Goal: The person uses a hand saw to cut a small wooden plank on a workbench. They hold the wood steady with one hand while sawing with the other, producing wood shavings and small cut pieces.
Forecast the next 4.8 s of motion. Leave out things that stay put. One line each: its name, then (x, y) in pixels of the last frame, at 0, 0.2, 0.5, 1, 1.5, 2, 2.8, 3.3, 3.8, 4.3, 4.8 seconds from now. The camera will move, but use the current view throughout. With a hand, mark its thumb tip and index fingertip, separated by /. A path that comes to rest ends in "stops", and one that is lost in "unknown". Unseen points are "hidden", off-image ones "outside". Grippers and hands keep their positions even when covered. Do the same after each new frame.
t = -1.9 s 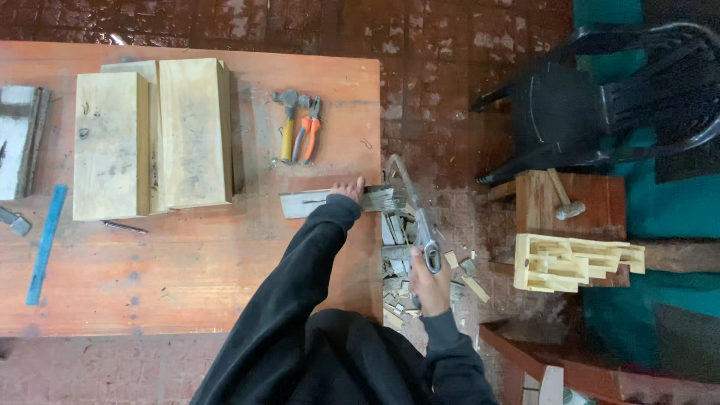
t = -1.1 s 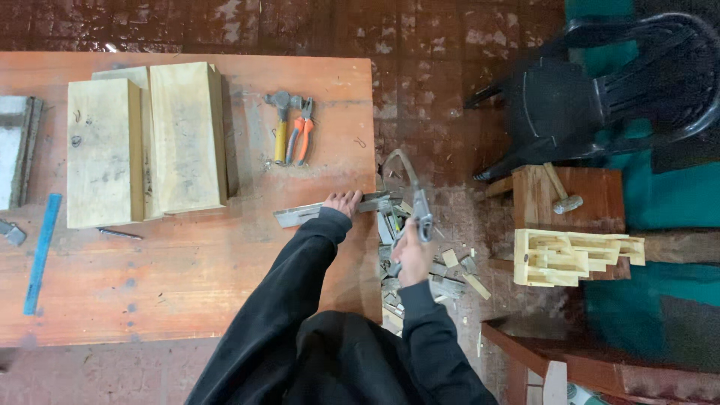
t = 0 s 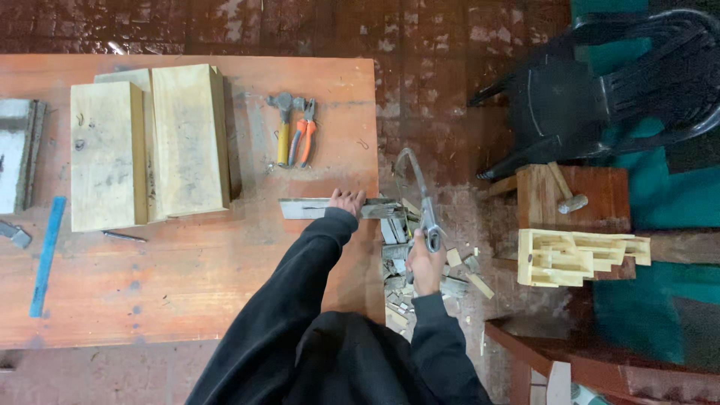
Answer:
gray metal hacksaw: (423, 206) (421, 198) (424, 204) (421, 209) (422, 208) (413, 217) (402, 208) (408, 220) (408, 222) (404, 216) (402, 208)
left hand: (357, 213)/(358, 202) (357, 202)/(362, 194) (357, 203)/(360, 196) (359, 219)/(358, 215) (363, 201)/(358, 208) (361, 190)/(360, 188) (364, 222)/(357, 185) (366, 221)/(357, 185) (368, 220)/(356, 185) (359, 221)/(356, 184) (355, 217)/(356, 187)
right hand: (419, 230)/(414, 243) (418, 222)/(411, 238) (422, 239)/(418, 254) (422, 243)/(418, 254) (422, 247)/(419, 259) (413, 255)/(409, 277) (411, 240)/(398, 274) (421, 266)/(405, 296) (420, 266)/(401, 284) (411, 253)/(397, 257) (414, 237)/(403, 265)

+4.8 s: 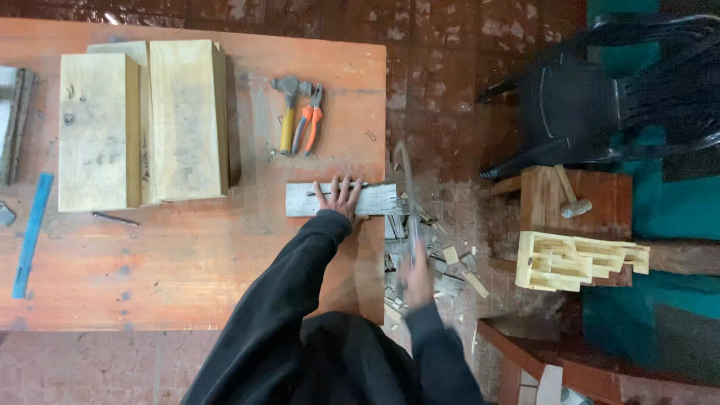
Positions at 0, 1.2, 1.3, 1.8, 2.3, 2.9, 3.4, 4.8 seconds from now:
gray metal hacksaw: (409, 206) (405, 194) (411, 222) (418, 228) (415, 219) (414, 223) (418, 201) (412, 192)
left hand: (357, 212)/(361, 180) (358, 208)/(361, 177) (361, 217)/(360, 177) (371, 218)/(361, 178) (361, 220)/(361, 178) stops
right hand: (421, 237)/(407, 265) (414, 219)/(407, 247) (423, 248)/(410, 290) (434, 254)/(419, 292) (427, 239)/(415, 275) (408, 257)/(410, 267) (415, 227)/(429, 230) (405, 199)/(412, 220)

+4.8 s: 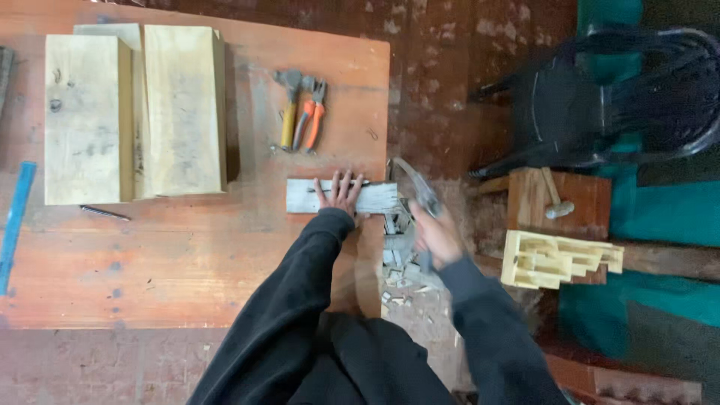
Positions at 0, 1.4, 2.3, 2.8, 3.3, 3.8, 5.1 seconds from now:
gray metal hacksaw: (420, 196) (420, 179) (415, 185) (425, 206) (421, 190) (417, 186) (416, 194)
left hand: (361, 216)/(362, 176) (383, 217)/(391, 190) (382, 219)/(391, 192) (380, 217)/(392, 189) (379, 215)/(391, 189) (380, 212)/(393, 188) (377, 216)/(370, 172)
right hand: (412, 202)/(418, 224) (416, 180)/(417, 191) (409, 192)/(410, 204) (420, 221)/(419, 224) (417, 204)/(417, 208) (412, 196)/(414, 218) (413, 219)/(409, 237)

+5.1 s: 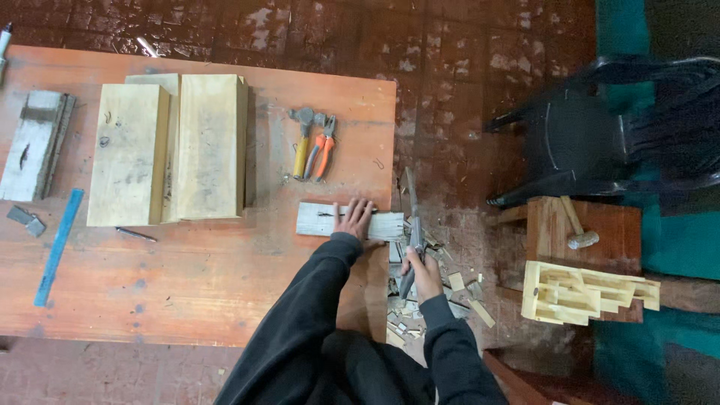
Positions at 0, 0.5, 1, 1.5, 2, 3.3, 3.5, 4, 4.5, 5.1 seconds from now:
gray metal hacksaw: (414, 224) (412, 220) (414, 220) (414, 244) (413, 226) (412, 206) (413, 250) (413, 247) (416, 218) (408, 223)
left hand: (380, 245)/(373, 202) (382, 240)/(369, 203) (385, 240)/(371, 201) (384, 239)/(370, 201) (382, 240)/(370, 202) (389, 232)/(368, 197) (387, 235)/(371, 198) (385, 236)/(372, 199) (385, 236)/(373, 200) (390, 226)/(370, 192)
right hand: (411, 247)/(407, 266) (422, 245)/(406, 275) (423, 244)/(407, 259) (417, 288)/(405, 319) (406, 269)/(397, 294) (416, 246)/(405, 270) (419, 304)/(401, 318) (406, 302)/(403, 312) (421, 262)/(410, 279) (410, 275)/(408, 304)

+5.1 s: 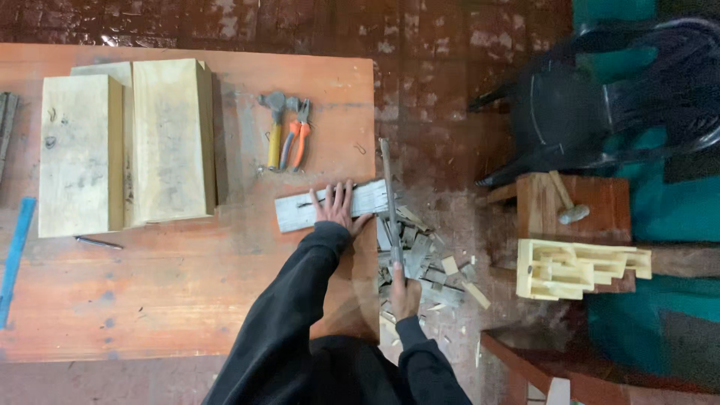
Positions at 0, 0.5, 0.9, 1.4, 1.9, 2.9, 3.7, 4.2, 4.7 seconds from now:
gray metal hacksaw: (391, 210) (402, 184) (400, 189) (400, 204) (406, 207) (399, 208) (410, 196) (410, 194) (404, 191)
left hand: (373, 215)/(350, 180) (373, 221)/(352, 183) (370, 224)/(354, 185) (372, 224)/(357, 187) (377, 228)/(363, 188) stops
right hand: (397, 266)/(397, 296) (407, 226)/(394, 246) (404, 232)/(398, 249) (401, 248)/(392, 276) (407, 253)/(397, 279) (404, 241)/(396, 283) (402, 191)/(400, 207) (402, 193)/(406, 203) (396, 202)/(401, 226)

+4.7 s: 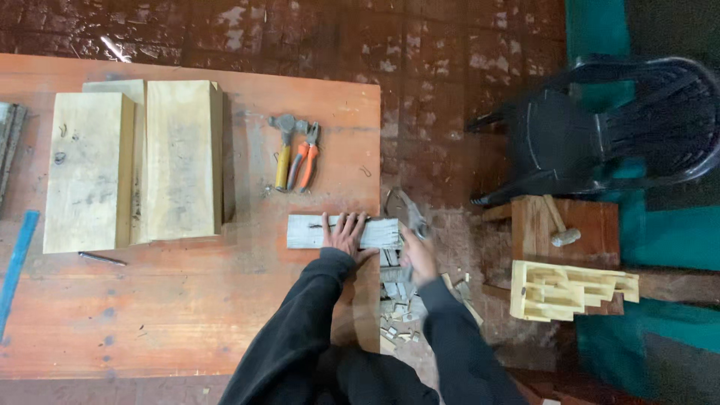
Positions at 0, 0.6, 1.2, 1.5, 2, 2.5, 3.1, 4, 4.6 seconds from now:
gray metal hacksaw: (412, 217) (408, 229) (412, 225) (407, 221) (418, 224) (439, 220) (421, 227) (447, 239) (431, 224)
left hand: (377, 254)/(364, 213) (372, 269)/(367, 226) (374, 267)/(367, 225) (374, 265)/(366, 225) (374, 261)/(363, 221) (371, 253)/(358, 215) stops
right hand: (403, 228)/(408, 252) (403, 236)/(402, 253) (406, 229)/(406, 245) (400, 232)/(409, 237) (410, 222)/(411, 234) (439, 228)/(441, 229) (420, 241)/(423, 241) (447, 257)/(451, 258) (433, 246)/(438, 245)

